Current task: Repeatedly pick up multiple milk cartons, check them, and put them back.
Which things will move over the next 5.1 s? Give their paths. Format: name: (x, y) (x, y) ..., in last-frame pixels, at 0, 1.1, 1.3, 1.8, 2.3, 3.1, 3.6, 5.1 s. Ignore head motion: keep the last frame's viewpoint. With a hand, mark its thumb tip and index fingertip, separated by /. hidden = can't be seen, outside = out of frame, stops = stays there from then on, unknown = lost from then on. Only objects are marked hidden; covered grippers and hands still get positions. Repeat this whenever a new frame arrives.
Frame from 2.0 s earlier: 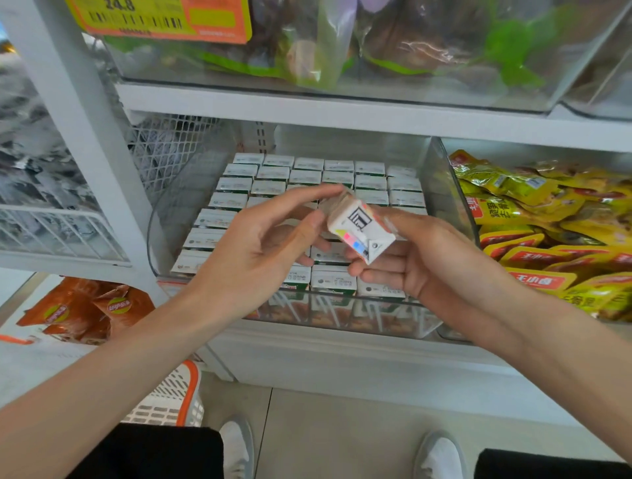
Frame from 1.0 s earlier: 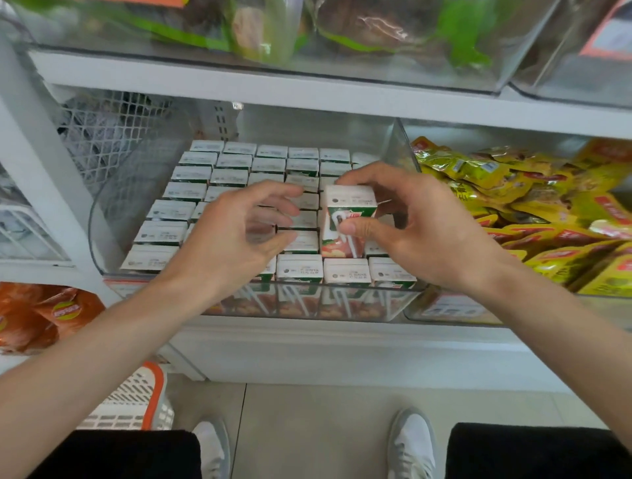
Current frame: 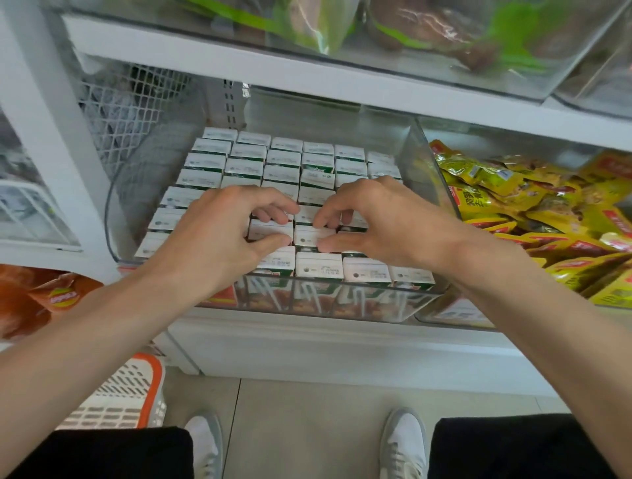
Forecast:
small green and white juice carton: (313, 236) (325, 197) (336, 196) (333, 208) (331, 216) (341, 223) (338, 227) (345, 218)
left hand: (293, 239)/(301, 210) (311, 204)/(321, 186) (312, 202)/(325, 194) (307, 212)/(316, 203) (315, 212)/(331, 196) (313, 226)/(323, 198) (330, 213)/(345, 194) (313, 199)/(333, 172)
right hand: (318, 246)/(315, 225) (349, 165)/(340, 144) (370, 165)/(368, 144) (360, 226)/(356, 213) (349, 227)/(343, 200) (361, 214)/(349, 210) (348, 231)/(343, 203) (361, 195)/(343, 197)

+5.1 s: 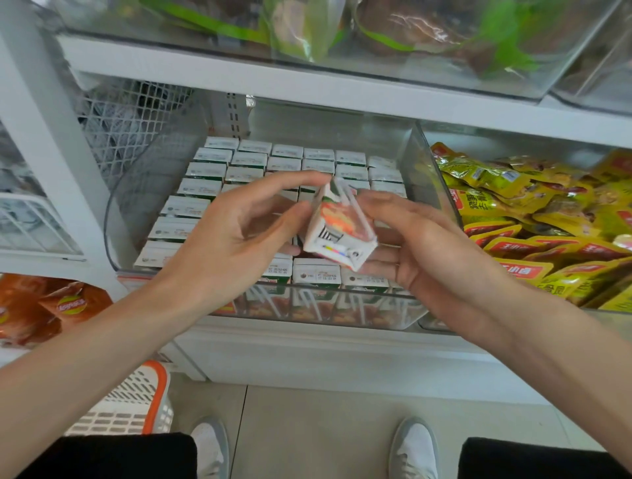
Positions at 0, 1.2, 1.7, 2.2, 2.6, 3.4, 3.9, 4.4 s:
small green and white juice carton: (340, 225) (315, 233) (313, 237) (311, 241) (310, 244) hidden hidden hidden
small green and white juice carton: hidden (274, 238) (274, 238) (272, 237) (274, 219) (335, 227) (322, 232) (324, 211)
left hand: (306, 206)/(327, 178) (266, 228)/(280, 183) (258, 239)/(269, 208) (245, 242)/(256, 211) (262, 206)/(276, 187) (308, 235)/(326, 206) (319, 236)/(331, 203) (318, 233)/(329, 200)
right hand: (356, 201)/(338, 204) (322, 242)/(318, 216) (280, 242)/(280, 225) (273, 252)/(270, 226) (286, 210)/(285, 195) (358, 224)/(359, 227) (330, 231)/(335, 224) (354, 206)/(332, 210)

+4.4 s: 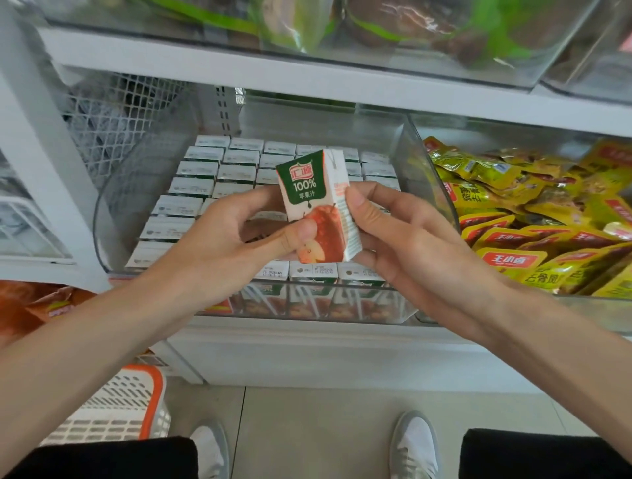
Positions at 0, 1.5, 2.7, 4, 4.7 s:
small green and white juice carton: (319, 205) (325, 209) (332, 215) (336, 222) (325, 208)
left hand: (315, 227)/(324, 195) (304, 215)/(306, 181) (312, 242)/(313, 192) (317, 207)/(328, 171) (343, 248)/(332, 184)
right hand: (350, 199)/(328, 205) (340, 213)/(317, 203) (342, 248)/(352, 209) (338, 203)/(314, 206) (315, 245)/(337, 183)

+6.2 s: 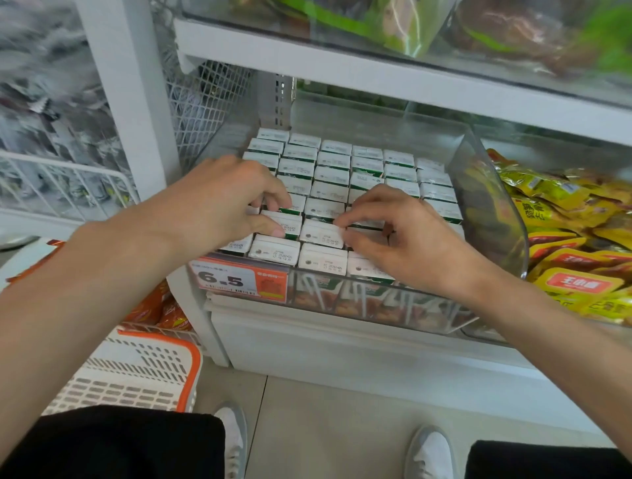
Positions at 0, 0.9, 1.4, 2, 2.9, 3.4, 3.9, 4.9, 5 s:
small green and white juice carton: (282, 223) (286, 219) (335, 189) (402, 219) (398, 207) (388, 209) (385, 218) (384, 214) (389, 206)
left hand: (284, 233)/(293, 200) (291, 222)/(291, 200) (344, 158)/(351, 128) (399, 220)/(407, 192) (383, 196)/(395, 194) (377, 199)/(370, 190) (388, 207)/(398, 198) (390, 219)/(379, 190) (388, 232)/(374, 188)
right hand: (345, 234)/(336, 224) (335, 234)/(324, 225) (345, 205)/(345, 175) (421, 216)/(421, 197) (422, 208)/(409, 203) (413, 209)/(406, 200) (409, 205)/(398, 208) (398, 223)/(398, 195) (396, 230)/(400, 195)

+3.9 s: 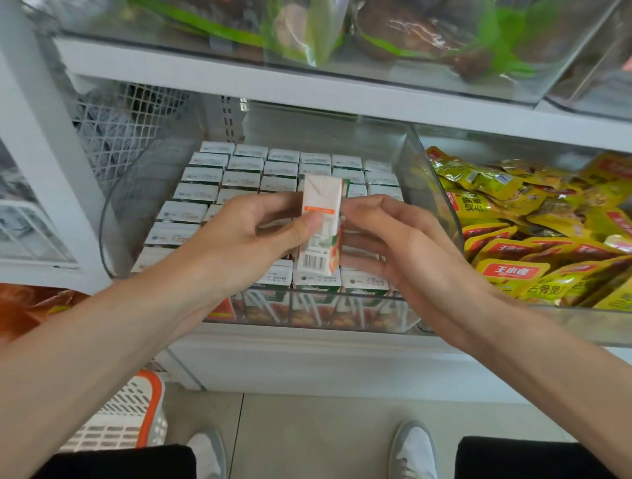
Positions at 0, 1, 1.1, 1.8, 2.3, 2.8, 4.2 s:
small green and white juice carton: (321, 225) (318, 222) (321, 213) (337, 212) (343, 224) (322, 222) (297, 218)
left hand: (320, 215)/(333, 204) (319, 228)/(311, 198) (319, 240)/(306, 197) (311, 197)/(318, 143) (309, 203)/(334, 178) (329, 236)/(334, 208) (309, 252)/(299, 180)
right hand: (342, 211)/(337, 214) (333, 230)/(333, 201) (332, 237)/(334, 201) (358, 199)/(358, 175) (360, 202)/(343, 207) (348, 209)/(334, 207) (331, 246)/(326, 205)

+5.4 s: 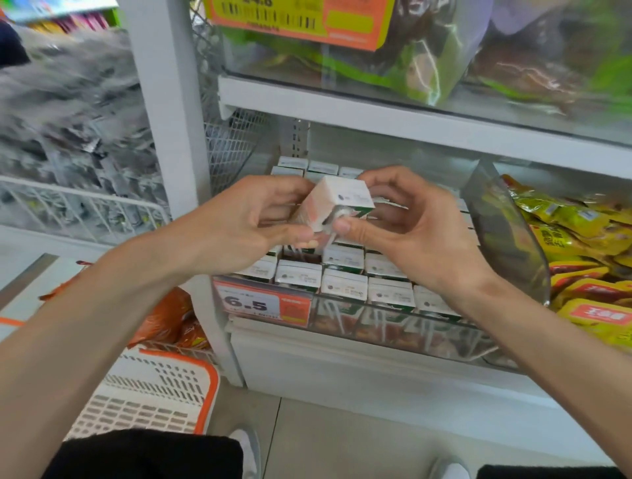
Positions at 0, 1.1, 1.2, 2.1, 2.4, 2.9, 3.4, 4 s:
small green and white juice carton: (332, 207) (304, 251) (304, 251) (304, 251) (304, 251) (304, 251) hidden hidden
small green and white juice carton: (271, 243) (271, 243) (271, 243) (278, 239) (320, 214) (320, 211) (409, 233) (466, 252)
left hand: (313, 242)/(337, 201) (273, 251)/(283, 224) (274, 253)/(284, 224) (266, 238)/(272, 220) (311, 216)/(318, 184) (336, 225)/(353, 181) (393, 205)/(384, 165) (401, 250)/(418, 216)
right hand: (342, 223)/(353, 186) (305, 252)/(304, 239) (309, 248)/(305, 238) (339, 243)/(332, 235) (323, 245)/(327, 208) (311, 237)/(317, 207) (405, 206)/(396, 194) (458, 224)/(440, 220)

